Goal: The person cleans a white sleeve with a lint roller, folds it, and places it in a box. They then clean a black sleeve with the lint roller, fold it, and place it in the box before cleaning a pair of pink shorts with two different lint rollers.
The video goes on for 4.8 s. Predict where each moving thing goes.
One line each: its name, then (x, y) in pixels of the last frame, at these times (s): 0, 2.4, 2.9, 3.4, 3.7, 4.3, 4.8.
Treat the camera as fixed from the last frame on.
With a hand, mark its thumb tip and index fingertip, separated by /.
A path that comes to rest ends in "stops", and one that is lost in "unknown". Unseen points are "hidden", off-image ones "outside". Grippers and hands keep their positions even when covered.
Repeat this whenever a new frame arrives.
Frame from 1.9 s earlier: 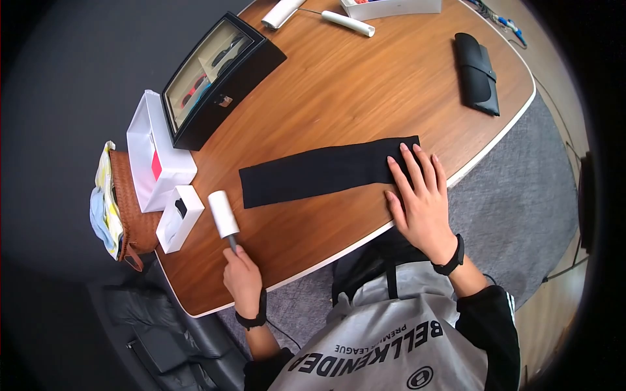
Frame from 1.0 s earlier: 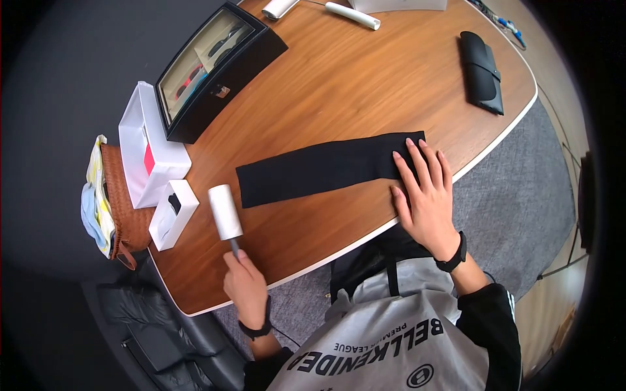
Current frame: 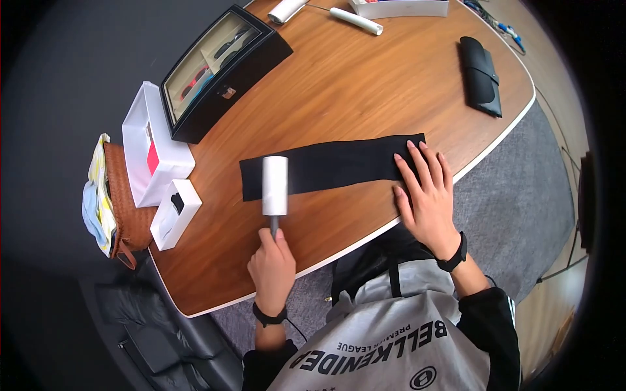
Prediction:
lint roller with gray handle: (275, 201) (235, 221) (281, 220) (230, 225) (229, 231) (288, 194) (329, 187)
left hand: (279, 232)/(273, 239) (247, 246)/(244, 254) (281, 252)/(275, 257) (242, 250)/(239, 257) (239, 259)/(238, 266) (306, 234)/(325, 221) (305, 229)/(294, 211)

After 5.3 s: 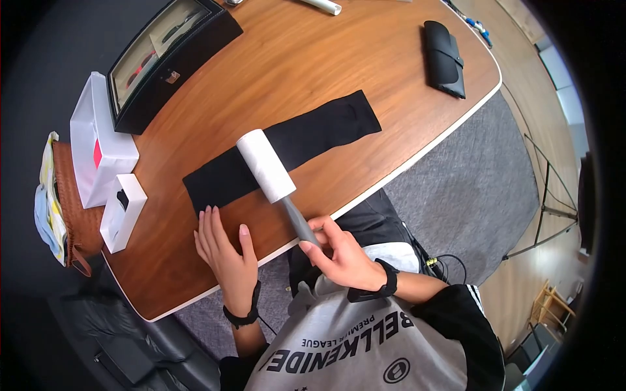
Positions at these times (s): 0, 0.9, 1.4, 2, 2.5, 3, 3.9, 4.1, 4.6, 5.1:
lint roller with gray handle: (275, 183) (413, 106) (277, 184) (400, 77) (393, 76) stops
black arm sleeve: (289, 144) (289, 144) (289, 144) (289, 144) (262, 162) (285, 216) (218, 188) (245, 169) (265, 146) (255, 141)
right hand: (302, 246)/(307, 231) (415, 167)/(419, 164) (321, 234)/(329, 220) (415, 133)/(424, 121) (343, 158)/(344, 123) (375, 200)/(368, 178) (393, 96)/(375, 86) (373, 132)/(358, 114) (343, 178)/(336, 153) unknown

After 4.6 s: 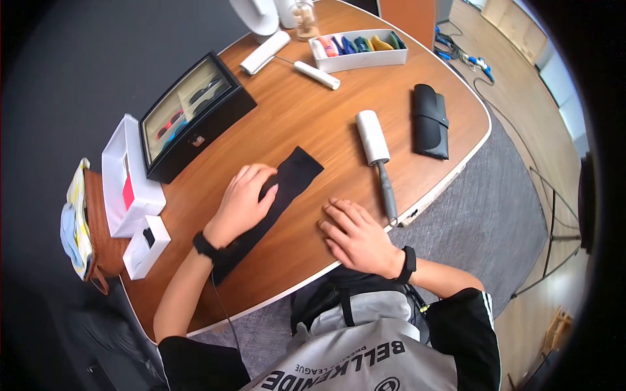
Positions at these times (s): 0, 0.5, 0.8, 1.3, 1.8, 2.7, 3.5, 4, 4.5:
black arm sleeve: (272, 210) (262, 207) (263, 205) (243, 227) (230, 239) (237, 247) (238, 255) (240, 252) (225, 262)
left hand: (273, 191)/(273, 175) (301, 153)/(302, 146) (286, 146)/(290, 138) (208, 238)/(214, 229) (195, 259)/(197, 253) (214, 288)/(215, 280) (224, 295)/(225, 291) (249, 311)/(244, 285) (246, 305)/(239, 282)

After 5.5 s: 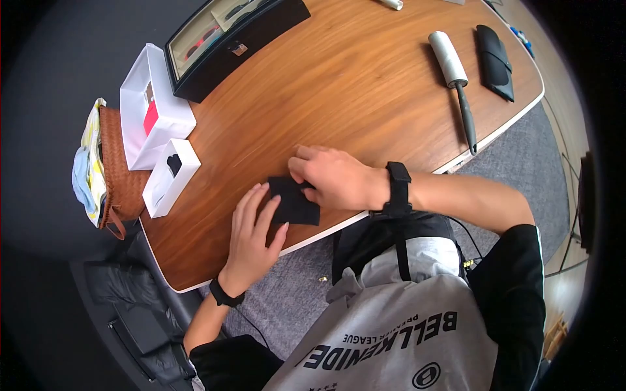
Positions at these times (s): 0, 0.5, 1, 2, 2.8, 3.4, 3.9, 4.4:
black arm sleeve: (292, 202) (301, 220) (295, 222) (294, 223) (160, 169) (169, 162) (176, 160) (181, 161)
left hand: (284, 226)/(279, 197) (283, 225)/(286, 212) (275, 230)/(283, 216) (292, 231)/(282, 218) (154, 173)/(143, 166) (163, 159)/(165, 146) (172, 156)/(172, 158) (179, 152)/(179, 162)
right hand: (309, 197)/(301, 176) (320, 228)/(312, 211) (325, 227)/(308, 217) (324, 233)/(310, 221) (315, 228)/(312, 217) stops

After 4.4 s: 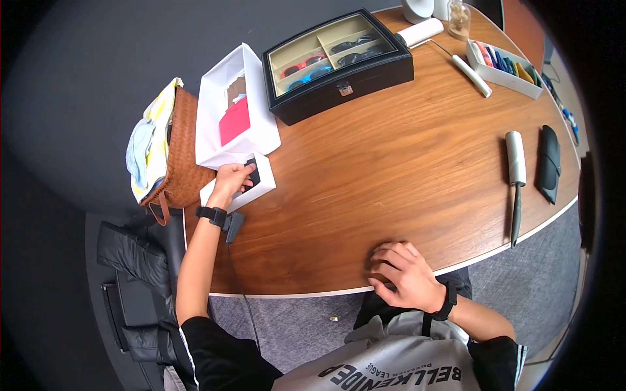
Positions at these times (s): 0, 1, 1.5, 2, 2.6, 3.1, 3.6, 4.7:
pink shorts with white stripes: (234, 122) (234, 122) (234, 122) (235, 118) (217, 140) (207, 126) (166, 82) (415, 198)
left hand: (254, 166)/(251, 175) (255, 179)/(254, 170) (258, 178)/(252, 166) (232, 123)/(236, 128) (248, 120)/(244, 122) (131, 154)/(133, 156) (146, 84)/(143, 80) (398, 199)/(390, 155)
right hand: (374, 281)/(377, 273) (374, 281)/(376, 273) (376, 283)/(378, 274) (383, 284)/(382, 277) (383, 286)/(386, 281) (380, 286)/(383, 280) (379, 287)/(385, 281) (458, 172)/(434, 168)

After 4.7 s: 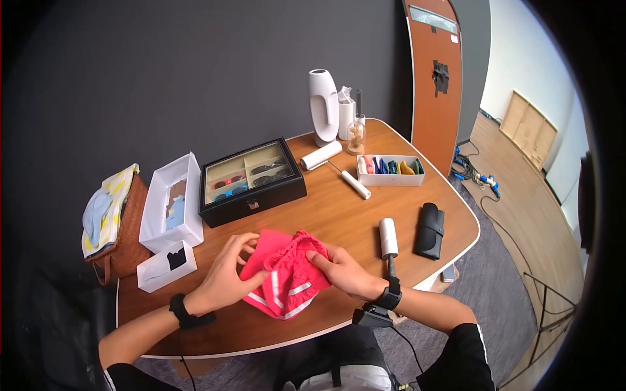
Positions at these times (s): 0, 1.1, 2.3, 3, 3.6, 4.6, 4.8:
pink shorts with white stripes: (285, 272) (294, 285) (294, 278) stops
right hand: (307, 251)/(295, 252) (298, 192)/(298, 181) (432, 262)/(392, 232) (414, 251)/(380, 231) (422, 268)/(399, 254) (427, 256)/(415, 251) (438, 266)/(429, 264)

